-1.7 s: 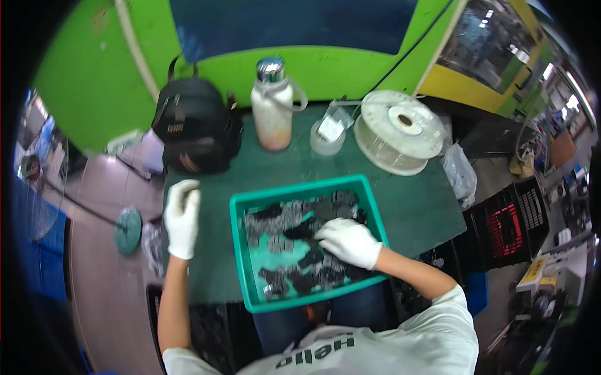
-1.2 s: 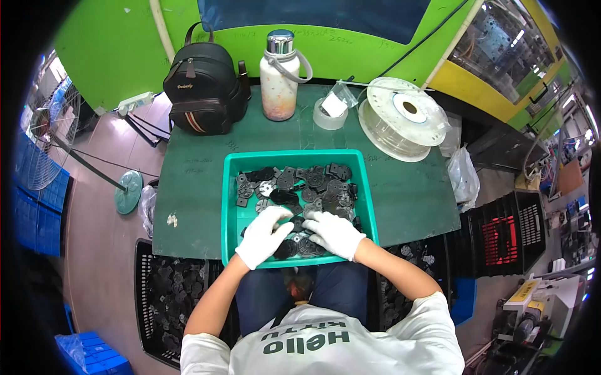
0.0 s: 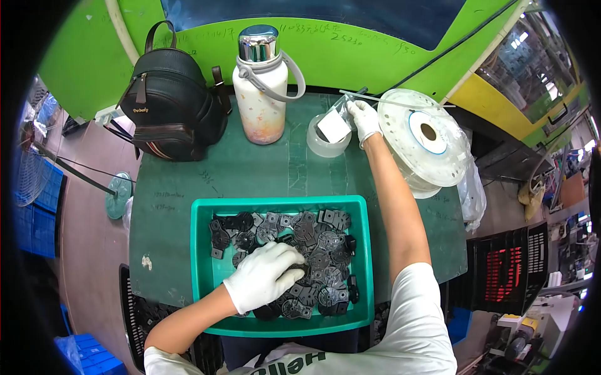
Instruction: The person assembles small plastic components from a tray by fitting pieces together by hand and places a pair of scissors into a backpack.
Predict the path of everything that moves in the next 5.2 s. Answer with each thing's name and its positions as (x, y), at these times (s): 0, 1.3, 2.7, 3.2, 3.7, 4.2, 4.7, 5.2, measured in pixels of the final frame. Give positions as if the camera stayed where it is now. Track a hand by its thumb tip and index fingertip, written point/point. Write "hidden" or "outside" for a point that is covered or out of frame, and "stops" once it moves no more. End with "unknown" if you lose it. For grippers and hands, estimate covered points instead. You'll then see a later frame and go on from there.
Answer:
black plastic part: hidden hidden (266, 253) (271, 270) (239, 307) (229, 296) stops
black plastic part: hidden hidden hidden hidden hidden (267, 237) (267, 258) (265, 265)
left hand: (299, 276)/(299, 263) (292, 309)/(288, 300) (249, 303)/(251, 299) (244, 296)/(250, 291) (226, 297)/(232, 277) (207, 278)/(221, 273) (213, 280)/(226, 272) (214, 282)/(226, 271)
right hand: (346, 103)/(345, 104) (355, 141)/(354, 133) (285, 250)/(279, 239) (281, 286)/(274, 270) (265, 296)/(260, 290) (269, 243)/(269, 229) (270, 271)/(271, 252) (277, 270)/(273, 250)

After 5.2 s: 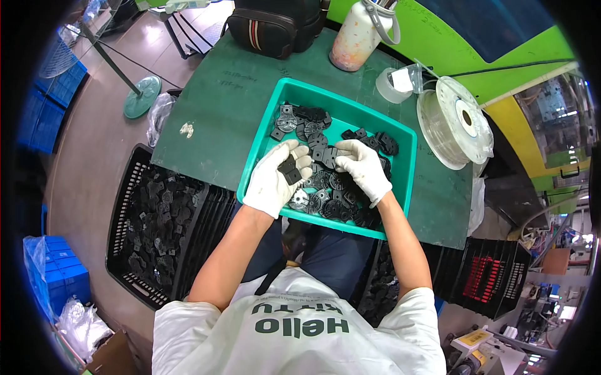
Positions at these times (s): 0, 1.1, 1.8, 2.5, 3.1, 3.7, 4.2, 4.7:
black plastic part: (326, 156) (287, 166) hidden hidden hidden hidden hidden hidden
black plastic part: hidden hidden (313, 154) (295, 165) (296, 165) (294, 168) hidden hidden
black plastic part: hidden hidden hidden hidden (333, 142) (315, 144) (302, 171) hidden
black plastic part: hidden hidden hidden hidden hidden hidden (333, 141) (299, 162)
left hand: (284, 145)/(295, 143) (286, 149)/(284, 138) (294, 146)/(297, 140) (287, 146)/(285, 140) (291, 148)/(289, 141) (294, 149)/(294, 144) (300, 152)/(300, 144) (280, 133)/(301, 144)
right hand: (338, 161)/(337, 146) (316, 146)/(329, 127) (325, 153)/(320, 143) (328, 137)/(331, 125) (335, 153)/(330, 141) (322, 157)/(317, 143) (337, 153)/(331, 148) (343, 150)/(338, 147)

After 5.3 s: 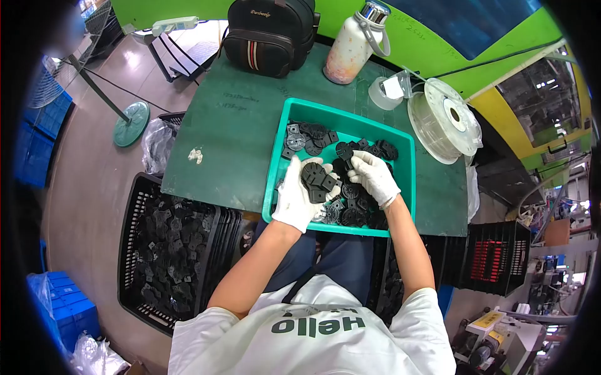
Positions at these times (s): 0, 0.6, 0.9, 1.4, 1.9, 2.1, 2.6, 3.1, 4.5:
black plastic part: (316, 182) (321, 188) (341, 191) (401, 272) hidden hidden hidden hidden hidden
black plastic part: (346, 154) (345, 169) hidden hidden hidden hidden hidden hidden hidden
left hand: (291, 156)/(318, 160) (321, 170)/(321, 161) (352, 189)/(346, 172) (405, 282)/(409, 253) (348, 205)/(354, 195) (346, 203)/(342, 194) stops
right hand: (354, 158)/(348, 155) (350, 171)/(346, 168) (367, 188)/(351, 168) (399, 266)/(393, 257) (434, 244)/(441, 239) (409, 183)/(410, 172) (398, 165)/(395, 160) (348, 151)/(349, 147) (458, 290)/(455, 287)

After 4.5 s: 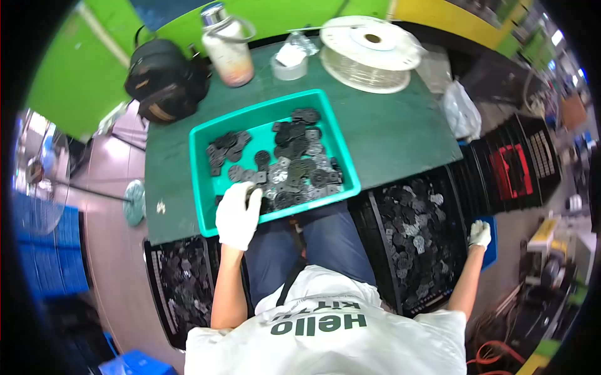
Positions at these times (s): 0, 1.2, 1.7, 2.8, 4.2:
left hand: (257, 193)/(251, 187) (229, 184)/(233, 178) (232, 182)/(235, 177) (226, 184)/(233, 178) (201, 150)/(211, 145)
right hand: (487, 220)/(483, 217) (290, 165)/(293, 146) (302, 179)/(304, 173) (300, 185)/(300, 172) (277, 186)/(272, 174)

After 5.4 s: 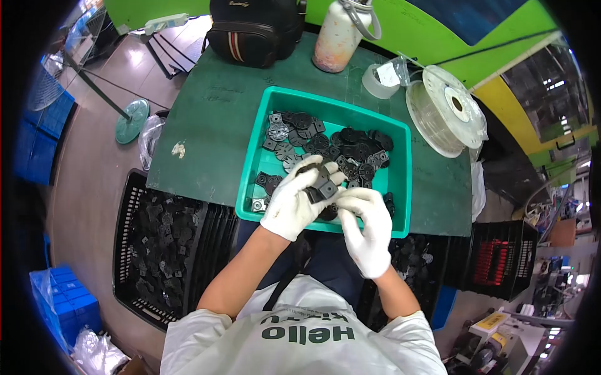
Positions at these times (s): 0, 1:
stack of black plastic parts: (317, 183) (378, 265)
left hand: (311, 167)/(320, 156) (381, 258)/(380, 247)
right hand: (340, 212)/(342, 201) (385, 370)/outside

